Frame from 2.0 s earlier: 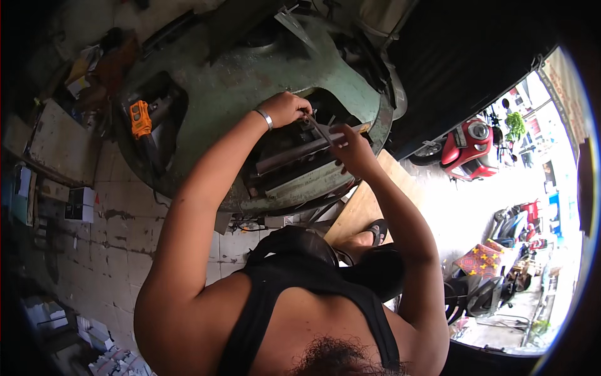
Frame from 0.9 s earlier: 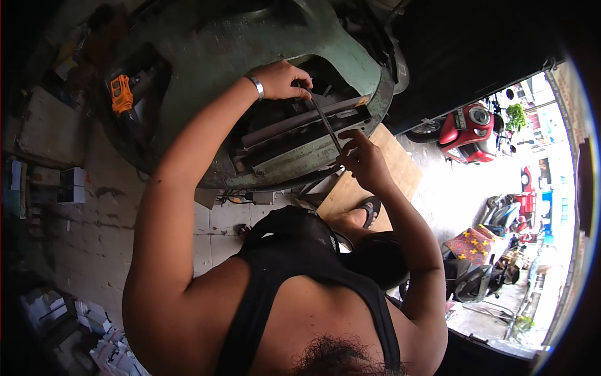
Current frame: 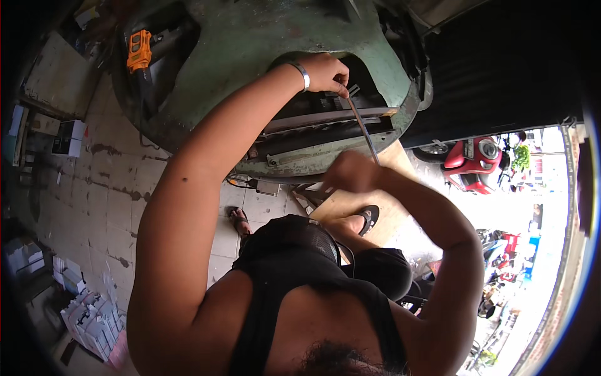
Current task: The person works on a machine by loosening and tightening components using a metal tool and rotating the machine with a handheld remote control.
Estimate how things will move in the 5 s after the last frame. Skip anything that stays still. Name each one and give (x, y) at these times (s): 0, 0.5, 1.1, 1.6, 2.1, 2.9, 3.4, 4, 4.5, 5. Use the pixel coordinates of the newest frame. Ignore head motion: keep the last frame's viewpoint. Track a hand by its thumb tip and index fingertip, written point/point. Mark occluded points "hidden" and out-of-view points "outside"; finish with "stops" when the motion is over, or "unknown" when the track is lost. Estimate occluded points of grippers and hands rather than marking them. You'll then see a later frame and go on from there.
long metal L-shaped hex wrench: (362, 127) (369, 79) (328, 83) (316, 51) (317, 55) (280, 62) (219, 64) (222, 74) (269, 56) (313, 44)
left hand: (348, 98)/(340, 87) (333, 76)/(355, 69) (312, 70)/(321, 58) (313, 54)/(308, 35) (310, 58)/(316, 59) (302, 74)/(311, 68) (251, 53)/(246, 42) (233, 70)/(228, 71) (270, 32)/(269, 38) (289, 9)/(292, 17)
right hand: (326, 189)/(337, 186) (389, 161)/(397, 162) (388, 183)/(390, 176) (390, 180)/(393, 170) (387, 181)/(389, 170) (387, 178)/(390, 167) (377, 128)/(383, 114) (325, 77)/(340, 59) (321, 94)/(340, 67) (333, 83)/(340, 56)

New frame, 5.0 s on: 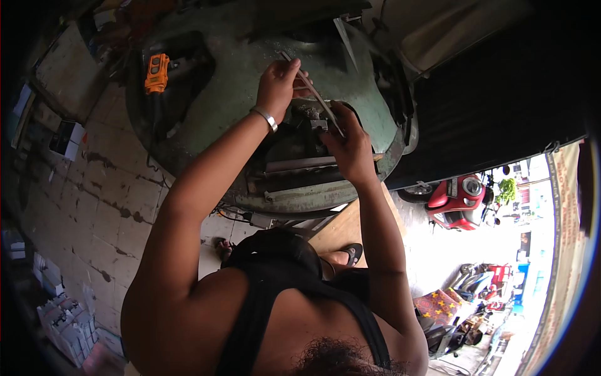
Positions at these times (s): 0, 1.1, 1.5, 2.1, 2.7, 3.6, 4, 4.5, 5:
long metal L-shaped hex wrench: (315, 93) (334, 94) (334, 97) (335, 99) (332, 100) (343, 85) (342, 82) (342, 84) (351, 84)
left hand: (298, 59)/(299, 66) (323, 106)/(324, 98) (321, 108)/(320, 100) (323, 108)/(322, 101) (323, 108)/(324, 101) (324, 106)/(322, 100) (325, 107)/(322, 100) (326, 106)/(322, 99) (329, 105)/(328, 99)
right hand: (329, 131)/(337, 107) (351, 90)/(351, 85) (351, 105)/(352, 97) (350, 97)/(353, 93) (373, 65)/(387, 60) (362, 31)/(377, 23) (363, 27)/(374, 20) (381, 35)/(383, 24) (317, 145)/(330, 134)

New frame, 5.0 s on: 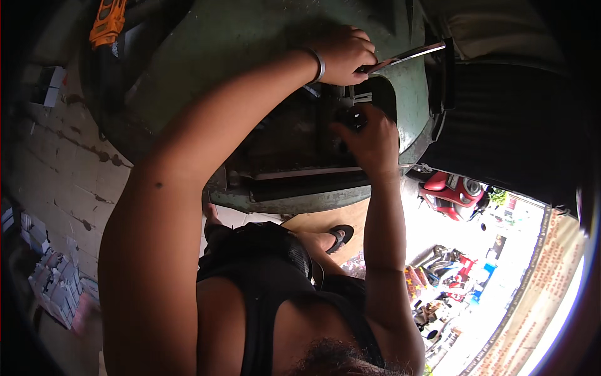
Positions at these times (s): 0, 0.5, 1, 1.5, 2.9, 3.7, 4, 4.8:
long metal L-shaped hex wrench: (403, 57) (410, 56) (405, 57) (403, 55) (379, 38) (381, 41) (377, 44) (372, 54)
left hand: (364, 75)/(365, 65) (366, 74)/(366, 65) (367, 75)/(365, 66) (365, 74)/(363, 64) (376, 55)/(363, 47) stops
right hand: (335, 127)/(355, 115) (339, 125)/(355, 111) (492, 40)/(491, 29) (517, 54)/(510, 18) (346, 122)/(357, 116) (346, 118)/(359, 120) (346, 119)/(356, 119) (346, 123)/(351, 111)

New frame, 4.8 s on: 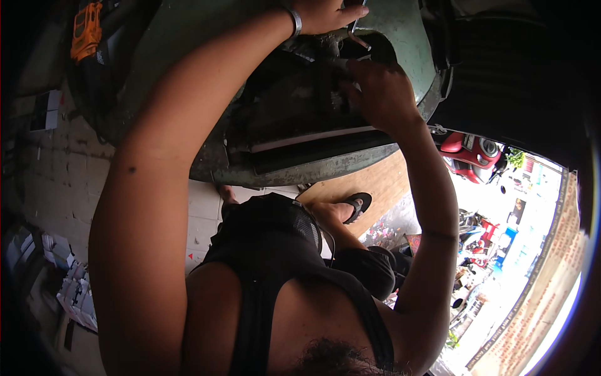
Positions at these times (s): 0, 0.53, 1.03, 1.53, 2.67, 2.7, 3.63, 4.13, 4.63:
long metal L-shaped hex wrench: (360, 9) (362, 3) (366, 9) (408, 19) (397, 90) (398, 89) (394, 87) (362, 129) (353, 130)
left hand: (364, 9)/(347, 3) (365, 9)/(349, 3) (367, 13)/(350, 7) (369, 45)/(359, 34) (370, 75)/(372, 67) (372, 74)/(373, 66) (362, 74)/(362, 63) (369, 82)/(357, 73) (359, 92)/(365, 81)
right hand: (344, 83)/(348, 70) (343, 81)/(353, 78) (345, 81)/(354, 81) (419, 84)/(446, 56) (415, 109)/(423, 112) (416, 107)/(424, 110) (412, 105)/(421, 107) (356, 172)/(364, 167) (305, 225)/(321, 182)

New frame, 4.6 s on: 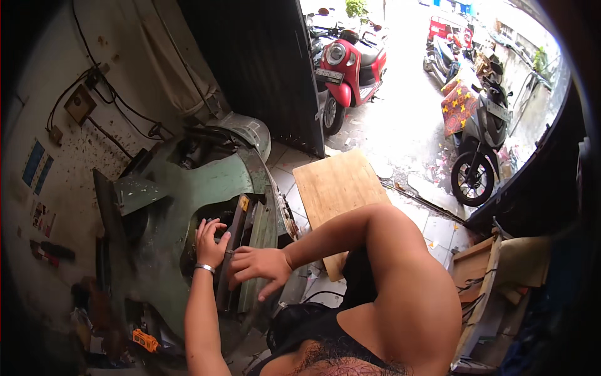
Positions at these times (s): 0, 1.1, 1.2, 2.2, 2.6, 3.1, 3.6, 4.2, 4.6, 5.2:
long metal L-shaped hex wrench: (233, 253) (219, 276) (218, 274) (214, 283) (211, 282) (215, 276) (229, 267) (213, 269) (240, 240) (300, 192)
left hand: (226, 234)/(222, 228) (216, 234)/(223, 229) (214, 233)/(223, 229) (222, 229)/(233, 230) (218, 225)/(221, 221) (212, 249)/(203, 237) (216, 242)/(204, 228) (200, 244)/(187, 228) (235, 246)/(200, 219) (133, 323)/(127, 335)
right hand: (263, 306)/(236, 289) (233, 344)/(225, 327) (232, 345)/(224, 327) (208, 347)/(216, 337) (201, 344)/(209, 333) (217, 342)/(216, 328) (264, 269)/(254, 259) (267, 258)/(255, 245) (244, 263)/(250, 267) (288, 191)/(285, 197)

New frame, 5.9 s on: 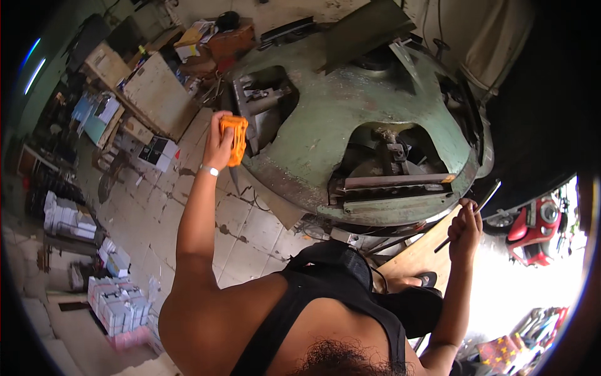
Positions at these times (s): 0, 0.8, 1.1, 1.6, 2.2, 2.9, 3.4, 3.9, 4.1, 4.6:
long metal L-shaped hex wrench: (469, 218) (461, 204) (455, 198) (463, 206) (518, 225) (507, 228) (500, 233) (464, 234) (448, 230) (453, 217)
orange wired remote control: (234, 140) (264, 285) (257, 267) (262, 280) (298, 281) (298, 280) (289, 281) (282, 280) (280, 278) (273, 281)
left hand: (233, 126)/(228, 114) (274, 272)/(265, 277) (267, 257)/(254, 257) (277, 272)/(265, 270) (316, 271)/(301, 269) (317, 272)/(302, 270) (310, 275)/(294, 268) (302, 274)/(286, 267) (299, 272)/(284, 265) (289, 272)/(276, 269)
right hand: (471, 204)/(463, 202) (463, 186)/(455, 187) (455, 185)/(450, 183) (462, 192)/(455, 189) (519, 210)/(513, 209) (504, 217)/(499, 215) (498, 221)/(493, 218) (460, 231)/(461, 212) (443, 233)/(442, 209) (445, 217)/(450, 199)

